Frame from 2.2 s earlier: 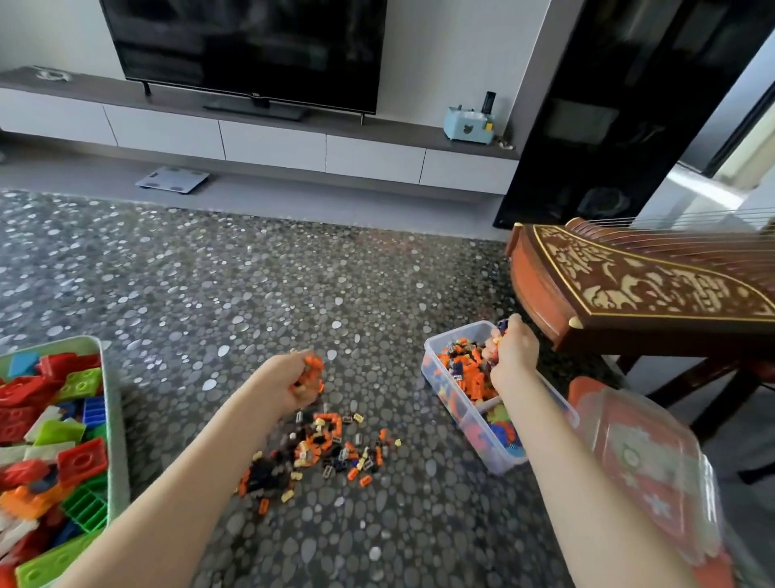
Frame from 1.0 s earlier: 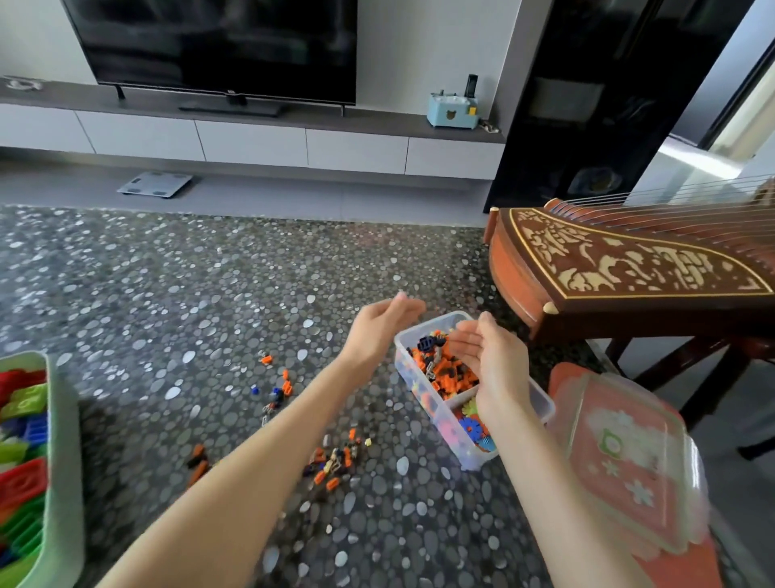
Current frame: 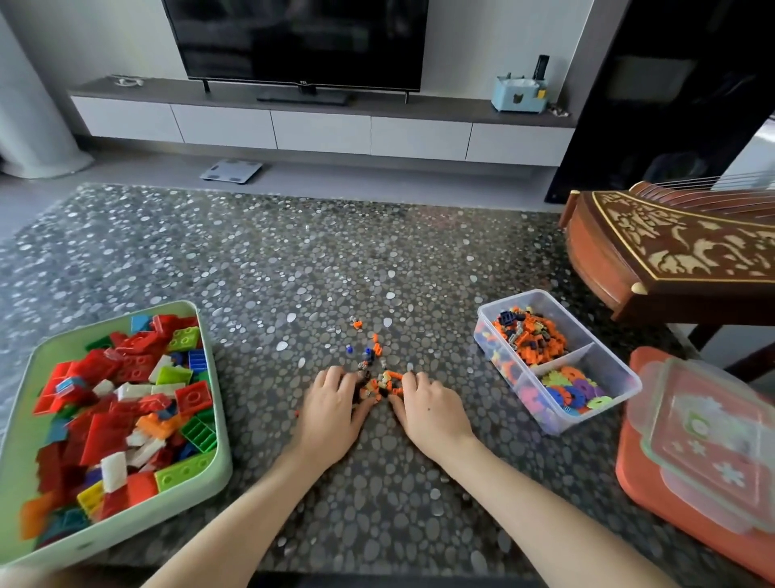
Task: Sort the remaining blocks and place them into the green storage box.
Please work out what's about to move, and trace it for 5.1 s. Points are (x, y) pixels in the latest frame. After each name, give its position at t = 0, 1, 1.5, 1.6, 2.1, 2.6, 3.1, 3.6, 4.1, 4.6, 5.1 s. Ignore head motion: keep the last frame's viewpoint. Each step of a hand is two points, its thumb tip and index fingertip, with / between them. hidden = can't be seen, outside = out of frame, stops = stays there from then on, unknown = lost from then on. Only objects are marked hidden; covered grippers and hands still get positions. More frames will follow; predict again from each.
bunch of small orange and black blocks: (378, 386) (522, 318) (534, 333) stops
orange gear-shaped piece: hidden hidden hidden hidden hidden hidden (391, 383) (460, 356) (556, 379) stops
left hand: (374, 393)/(357, 387) (436, 307)/(441, 325) (512, 294)/(512, 306) (520, 291)/(520, 311) (430, 318)/(430, 323) (339, 381)/(344, 376) (347, 372)/(354, 370) (371, 358)/(374, 359) (337, 402)/(300, 369) (389, 389)/(370, 367) (379, 408)/(369, 393)
right hand: (394, 403)/(413, 390) (516, 325)/(511, 337) (547, 301)/(556, 306) (548, 302)/(547, 315) (425, 385)/(425, 386) (366, 396)/(371, 379) (394, 382)/(387, 373) (460, 356)/(457, 349) (426, 442)/(457, 391) (392, 398)/(409, 392) (409, 382)/(405, 365)

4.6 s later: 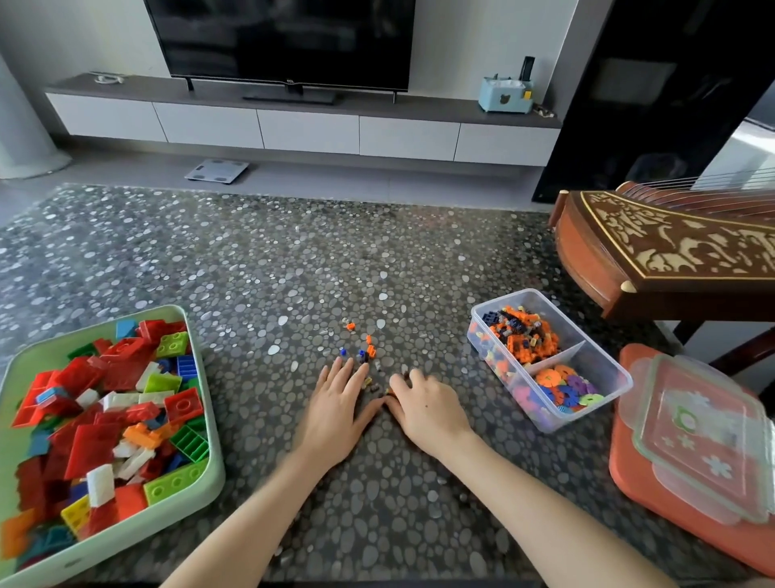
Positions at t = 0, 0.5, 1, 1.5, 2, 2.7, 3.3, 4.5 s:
left hand: (384, 391)/(365, 369) (374, 410)/(364, 395) (339, 375)/(342, 364) (457, 304)/(453, 302) (521, 292)/(526, 295) (349, 343)/(345, 356) (334, 401)/(343, 384) (505, 290)/(487, 267)
right hand: (387, 400)/(404, 393) (404, 383)/(400, 366) (416, 357)/(424, 375) (533, 309)/(526, 321) (561, 278)/(540, 297) (394, 427)/(427, 419) (423, 438)/(429, 421) (538, 291)/(545, 318)

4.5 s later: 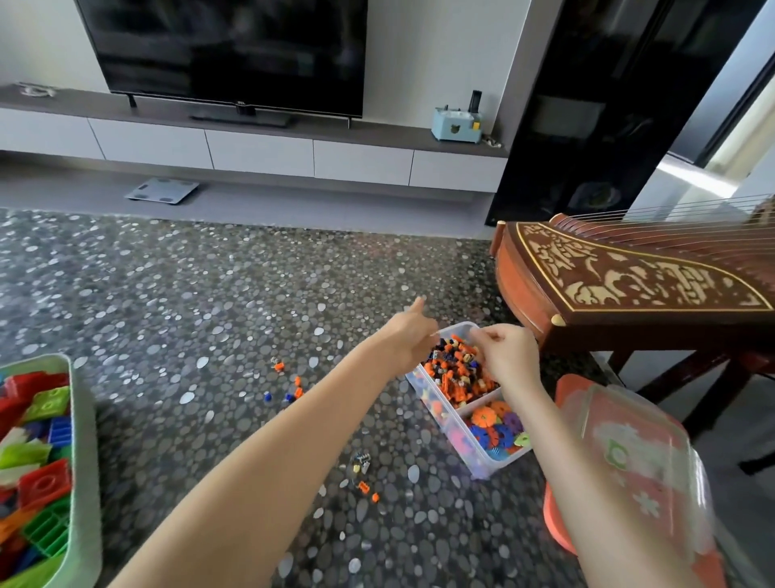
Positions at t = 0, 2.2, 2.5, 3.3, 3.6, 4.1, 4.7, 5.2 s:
left hand: (437, 326)/(422, 301) (436, 326)/(428, 346) (447, 340)/(457, 348) (283, 417)/(279, 396) (290, 441)/(265, 432) (277, 416)/(264, 414) (393, 344)/(379, 365) (414, 339)/(418, 340)
right hand: (471, 327)/(479, 355) (480, 333)/(471, 359) (470, 349)/(465, 351) (279, 429)/(316, 380) (310, 446)/(313, 430) (324, 433)/(337, 427) (472, 320)/(462, 345) (462, 336)/(462, 337)

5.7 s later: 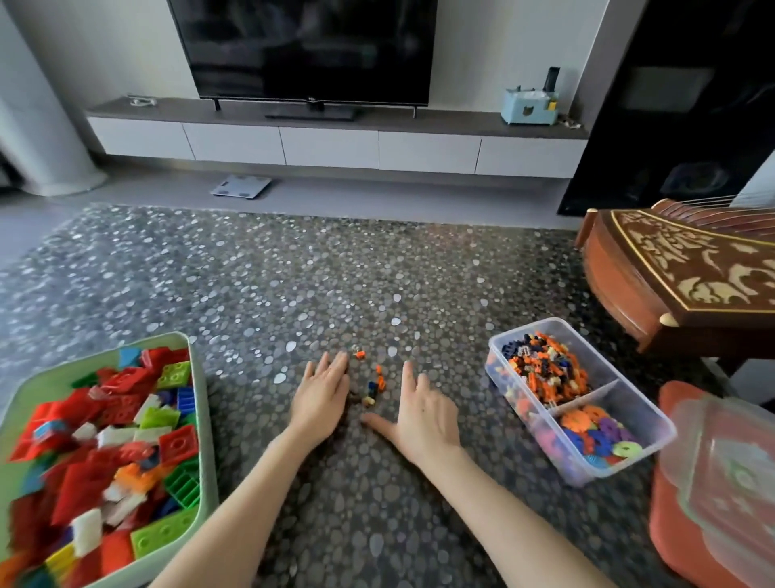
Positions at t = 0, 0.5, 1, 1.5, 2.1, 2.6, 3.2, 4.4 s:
left hand: (344, 373)/(344, 349) (362, 381)/(337, 380) (368, 369)/(355, 365) (366, 375)/(355, 374) (411, 357)/(402, 371) (508, 340)/(511, 344) (349, 347)/(345, 347) (358, 331)/(357, 331)
right hand: (364, 409)/(412, 350) (391, 419)/(389, 402) (423, 444)/(428, 436) (427, 467)/(436, 456) (474, 383)/(477, 397) (571, 338)/(562, 343) (439, 473)/(437, 444) (417, 367)/(418, 366)

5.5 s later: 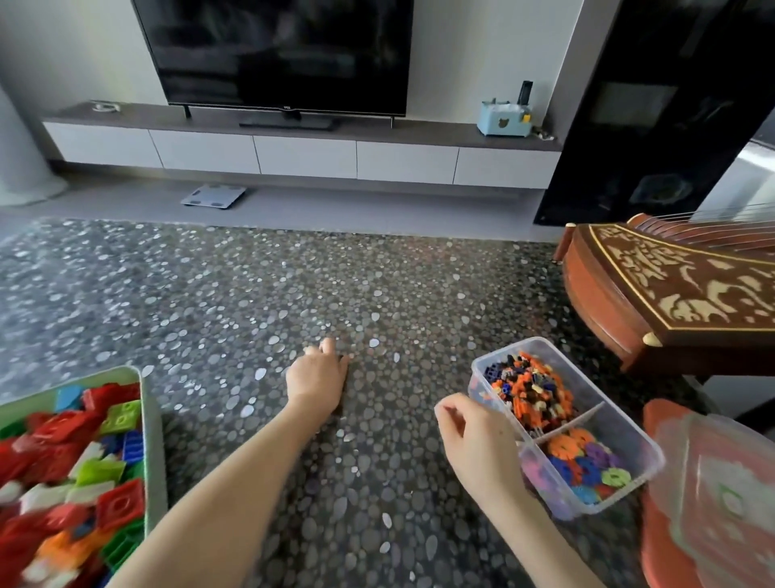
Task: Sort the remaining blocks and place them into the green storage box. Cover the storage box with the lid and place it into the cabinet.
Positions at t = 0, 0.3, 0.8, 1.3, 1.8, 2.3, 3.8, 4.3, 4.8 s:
clear divided plastic container: (564, 423) (568, 421) (460, 445) (424, 468) stops
clear flower-print lid with green rim: (724, 503) (724, 503) (724, 503) (724, 503) (729, 497) (549, 379) (415, 411) stops
bunch of small orange and black blocks: (530, 390) (531, 385) (433, 434) (405, 477) (405, 477) (405, 477) hidden hidden hidden
left hand: (346, 353)/(325, 348) (328, 367)/(335, 351) (409, 380)/(391, 388) (396, 429)/(397, 397) (367, 428)/(364, 432) (412, 448)/(408, 406) (339, 431)/(317, 421) (336, 432)/(319, 425) (334, 423)/(304, 411)
right hand: (437, 411)/(438, 418) (500, 434)/(520, 425) (455, 484)/(452, 500) (626, 504)/(638, 482) outside (660, 450)/(660, 442) (495, 430)/(506, 408) (494, 423)/(499, 408) (491, 419)/(504, 430)

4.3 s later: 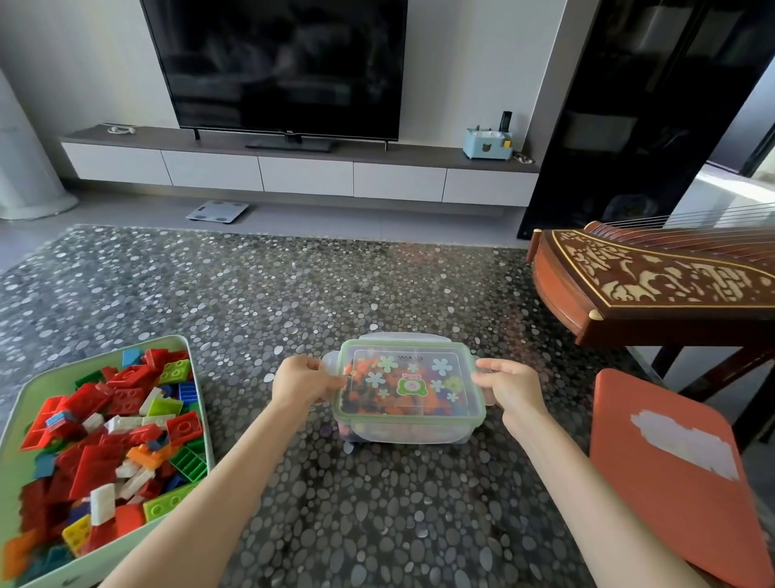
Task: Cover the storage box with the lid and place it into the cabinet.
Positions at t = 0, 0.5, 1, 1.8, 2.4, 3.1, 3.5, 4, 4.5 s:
clear divided plastic container: (407, 400) (407, 400) (408, 396) (403, 389) (419, 420) (423, 399) (439, 406) (517, 411) outside
clear flower-print lid with green rim: (408, 382) (408, 383) (409, 376) (405, 368) (419, 400) (426, 381) (444, 388) (529, 392) outside
orange box lid: (674, 468) (674, 468) (674, 468) (674, 468) (674, 468) (674, 468) (674, 468) (669, 469) (640, 489)
left hand: (346, 384)/(333, 380) (344, 378)/(320, 369) (343, 389)/(331, 393) (340, 371)/(330, 395) (379, 393)/(355, 403) (374, 382)/(354, 415) (376, 379)/(365, 422) (457, 373)/(463, 428) (429, 395)/(431, 436)
right hand: (472, 378)/(475, 366) (469, 375)/(479, 384) (464, 379)/(483, 389) (462, 385)/(469, 402) (455, 382)/(467, 402) (449, 402)/(482, 411) (455, 395)/(486, 415) (583, 497)/(627, 463) (625, 560)/(600, 493)

